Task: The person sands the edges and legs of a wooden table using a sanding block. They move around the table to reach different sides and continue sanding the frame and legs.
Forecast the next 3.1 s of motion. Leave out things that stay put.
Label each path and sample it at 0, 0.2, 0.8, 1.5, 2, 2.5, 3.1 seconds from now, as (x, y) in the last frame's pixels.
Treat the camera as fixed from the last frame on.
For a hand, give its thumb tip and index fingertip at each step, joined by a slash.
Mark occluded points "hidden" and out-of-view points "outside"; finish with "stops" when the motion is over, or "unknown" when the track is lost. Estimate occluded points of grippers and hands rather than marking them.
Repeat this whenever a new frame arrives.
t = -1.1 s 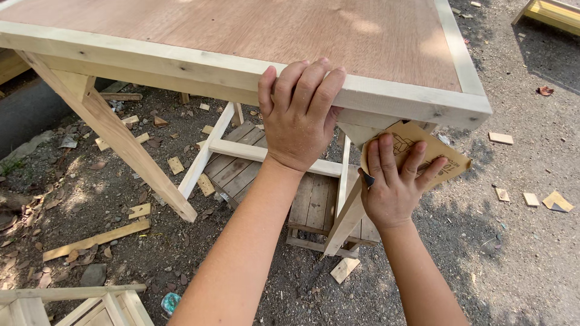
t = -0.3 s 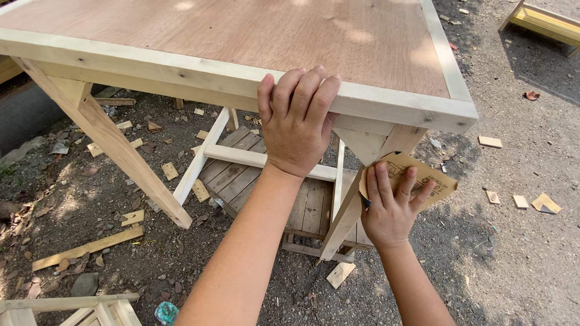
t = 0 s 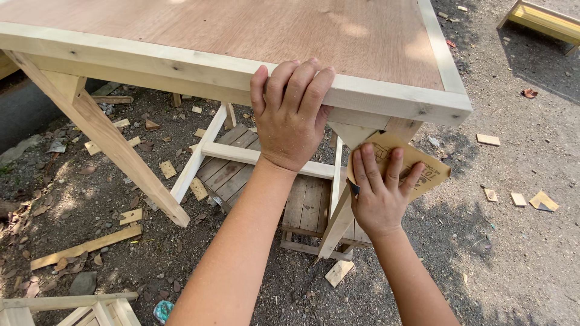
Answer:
folded tan sandpaper sheet: (400, 165) (401, 176) (401, 178) (371, 148) (345, 134) (315, 128) (313, 126)
left hand: (327, 100)/(333, 72) (330, 100)/(334, 72) (329, 99)/(330, 74) (336, 100)/(331, 75) (238, 97)/(249, 66) (227, 94)/(225, 63) (239, 95)/(245, 68)
right hand: (360, 178)/(359, 153) (355, 177)/(359, 153) (360, 183)/(360, 157) (333, 162)/(324, 139) (302, 147)/(283, 125) (285, 143)/(260, 120) (279, 137)/(256, 115)

